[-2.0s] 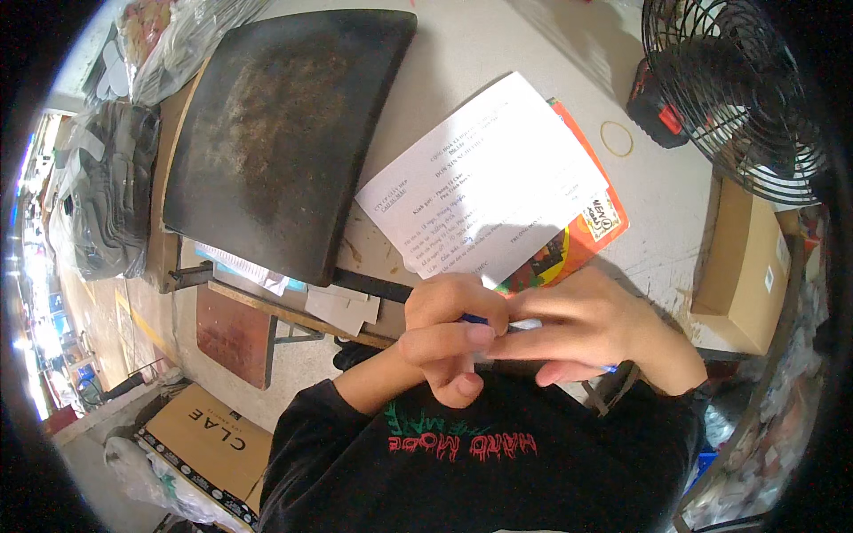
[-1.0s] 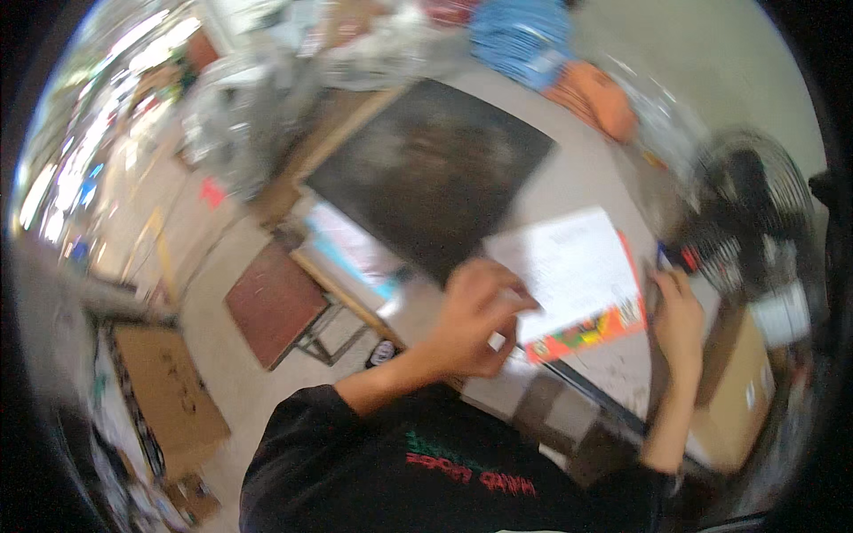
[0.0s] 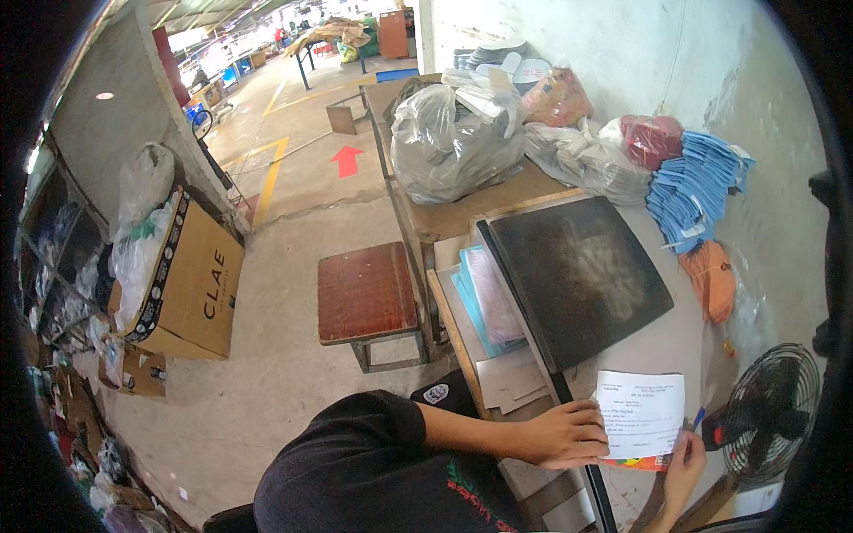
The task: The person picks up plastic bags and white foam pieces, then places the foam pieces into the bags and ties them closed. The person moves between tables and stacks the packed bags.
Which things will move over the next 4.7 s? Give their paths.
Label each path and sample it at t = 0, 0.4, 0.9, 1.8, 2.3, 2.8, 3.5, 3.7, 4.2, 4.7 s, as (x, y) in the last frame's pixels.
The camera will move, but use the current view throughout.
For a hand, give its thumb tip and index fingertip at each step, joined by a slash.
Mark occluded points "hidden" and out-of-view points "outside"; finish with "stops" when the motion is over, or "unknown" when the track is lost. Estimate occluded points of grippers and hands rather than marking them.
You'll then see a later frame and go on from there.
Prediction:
white printed paper sheet: (640, 413) (632, 420) (639, 423) (685, 497) (682, 513) (629, 443) hidden hidden hidden hidden
orange cartoon notebook: (640, 446) (635, 452) (630, 429) (640, 415) (650, 419) (655, 408) (640, 416) (640, 416) (638, 409) (655, 400)
left hand: (591, 462)/(605, 451) (583, 473)/(588, 469) (576, 475)/(586, 472) (594, 452)/(590, 444) (604, 362)/(599, 370) (606, 392)/(604, 386) (586, 352)/(613, 336) (528, 240)/(545, 208) (472, 179)/(462, 141) (513, 285)/(520, 231)
right hand: (687, 437)/(684, 439) (685, 441)/(684, 431) (694, 436)/(690, 429) outside outside (676, 460)/(688, 449) (702, 489)/(709, 481) (703, 491)/(709, 483) (607, 471)/(636, 449) (590, 447)/(604, 422)

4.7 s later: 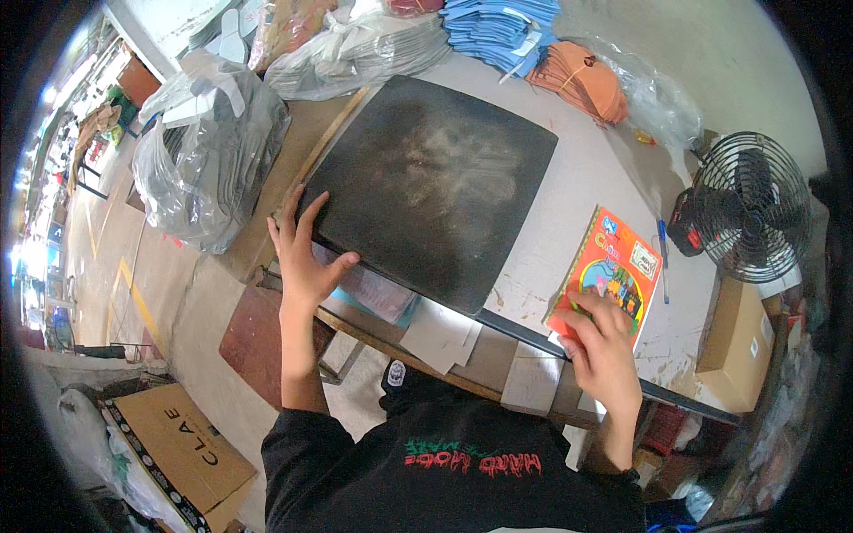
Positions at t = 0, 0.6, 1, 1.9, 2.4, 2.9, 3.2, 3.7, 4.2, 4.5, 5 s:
left hand: (365, 252)/(327, 194) (327, 323)/(307, 305) (316, 363)/(295, 349) (278, 358)/(265, 326) (293, 360)/(280, 333) (302, 365)/(288, 347) (394, 404)/(381, 396) (378, 404)/(373, 408) (346, 356)/(354, 362) (396, 321)/(382, 315) (406, 321)/(384, 306)
right hand: (570, 344)/(566, 316) (573, 313)/(572, 284) (574, 311)/(574, 282) (563, 311)/(560, 295) (561, 308)/(563, 291) (705, 262)/(717, 240) (715, 257)/(714, 239) (720, 299)/(728, 280) (711, 257)/(726, 239) (703, 230)/(715, 213) (699, 222)/(711, 203)

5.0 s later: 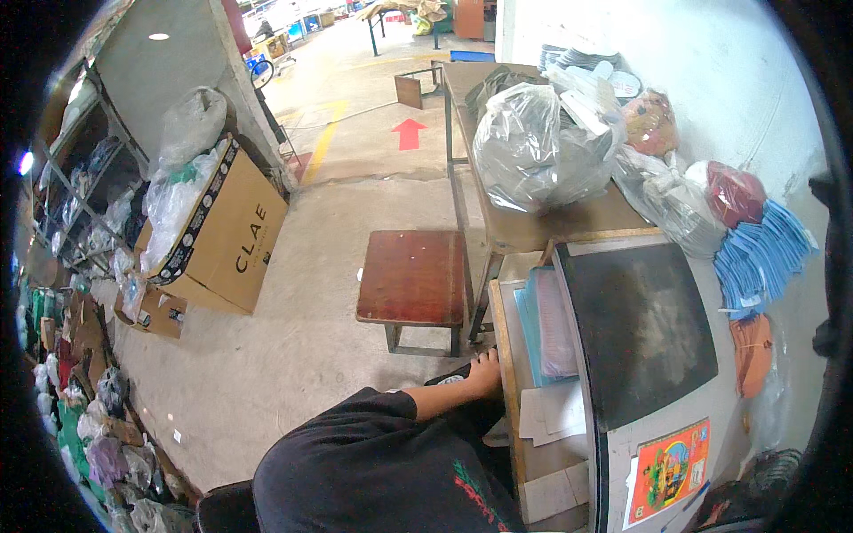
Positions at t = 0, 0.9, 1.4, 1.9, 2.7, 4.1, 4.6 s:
wooden desk drawer: (544, 413) (544, 413) (544, 413) (550, 429) (558, 419) (491, 431) hidden
clear plastic bag with blue dot: (770, 400) (770, 400) (770, 400) (770, 400) (770, 400) (770, 400) (792, 306)
left hand: (496, 381)/(497, 356) (490, 399)/(497, 370) (494, 404)/(506, 391) (519, 420)/(520, 398) (545, 415)/(552, 378) (454, 382)/(452, 384) (529, 333)/(528, 331)
right hand: (715, 510)/(733, 504) (713, 512)/(729, 507) (713, 518)/(727, 514) (710, 524)/(725, 520) (704, 532)/(720, 528) (732, 425)/(740, 432) (805, 355)/(797, 341)

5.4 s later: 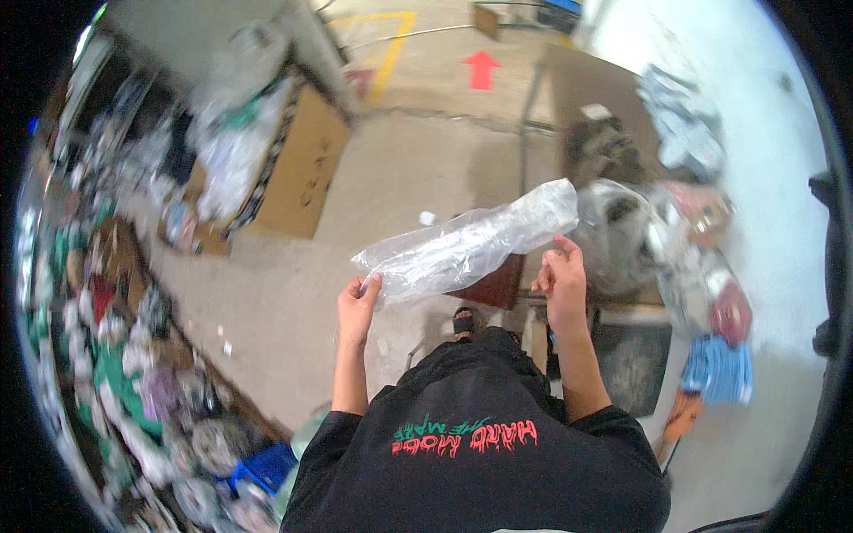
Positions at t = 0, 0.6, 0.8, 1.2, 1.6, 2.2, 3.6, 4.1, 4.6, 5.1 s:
clear plastic bag with blue dot: (467, 244) (297, 274) (270, 249) (268, 196) (278, 153) (244, 148) (388, 92) (347, 71) (360, 78) (349, 72)
crumpled translucent plastic bag: hidden (225, 173) (225, 173) (225, 173) (233, 165) (173, 166) (227, 96) (224, 148) (225, 166) (225, 166)
left hand: (376, 280)/(380, 287) (303, 291)/(281, 278) (268, 276)/(235, 269) (225, 235)/(220, 231) (249, 185)/(252, 186) (157, 191)/(162, 178) (189, 100)/(190, 94) (267, 146)/(257, 136) (251, 152)/(255, 160) (245, 57)/(244, 49)
right hand: (550, 255)/(549, 246) (332, 261)/(319, 253) (300, 221)/(289, 212) (297, 172)/(292, 167) (306, 135)/(302, 132) (252, 115)/(257, 116) (395, 70)/(411, 72) (361, 62)/(373, 60) (365, 68)/(377, 65) (358, 64)/(370, 63)

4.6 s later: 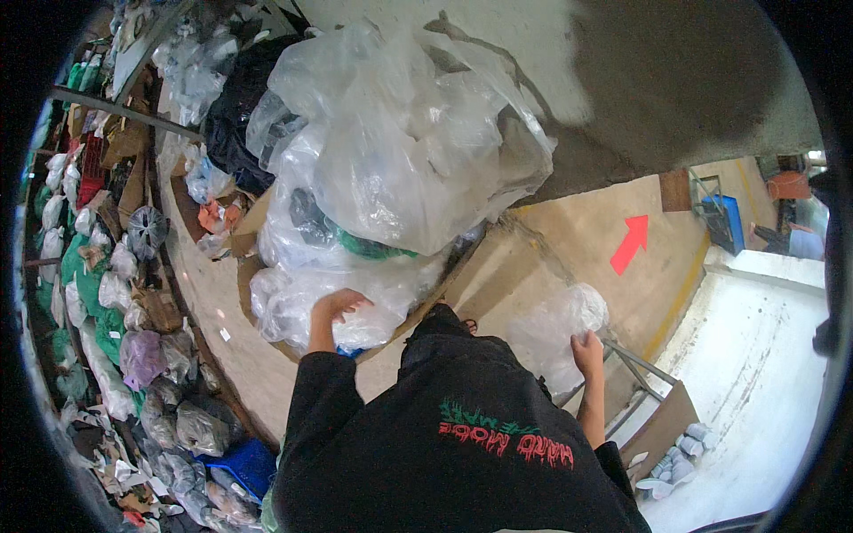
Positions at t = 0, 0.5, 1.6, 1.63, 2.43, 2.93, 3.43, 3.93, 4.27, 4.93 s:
clear plastic bag with blue dot: (557, 333) (555, 304) (655, 243) (656, 246) (589, 256) (535, 216) (537, 246) (603, 280) (657, 314) (722, 304)
large translucent plastic sack: (411, 140) (415, 138) (527, 223) (525, 222) (426, 143) (401, 149) (427, 143) (432, 150) stops
small clear plastic bag: hidden hidden hidden hidden hidden hidden (512, 179) (592, 232) (661, 269) (699, 224)
left hand: (364, 305)/(362, 305) (444, 154)/(452, 121) (557, 281)/(539, 231) (555, 282)/(533, 232) (392, 145)/(391, 120) (375, 175)/(365, 149) (422, 161)/(417, 138) (558, 239)/(577, 209) (634, 233)/(632, 232) (706, 253)/(704, 235)
right hand: (572, 336)/(583, 334) (572, 321)/(581, 319) (642, 251)/(640, 241) (646, 251)/(645, 240) (606, 251)/(597, 235) (464, 166)/(467, 157) (547, 180)/(543, 181) (652, 244)/(633, 224) (706, 291)/(699, 281) (708, 272)/(707, 263)

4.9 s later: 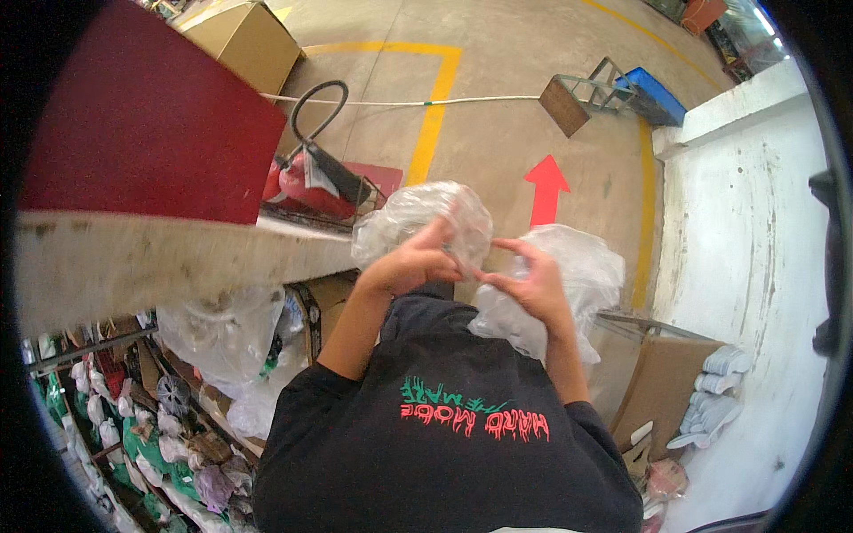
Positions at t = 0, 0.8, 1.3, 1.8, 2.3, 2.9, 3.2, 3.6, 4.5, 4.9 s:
clear plastic bag with blue dot: (560, 290) (528, 42) outside outside outside outside outside outside outside outside
small clear plastic bag: (422, 227) (444, 34) outside outside outside outside outside outside outside outside
left hand: (451, 258)/(466, 219) (437, 42)/(421, 48) outside outside outside outside outside outside outside outside
right hand: (494, 268)/(498, 250) (527, 26)/(531, 32) outside outside outside outside outside outside outside outside

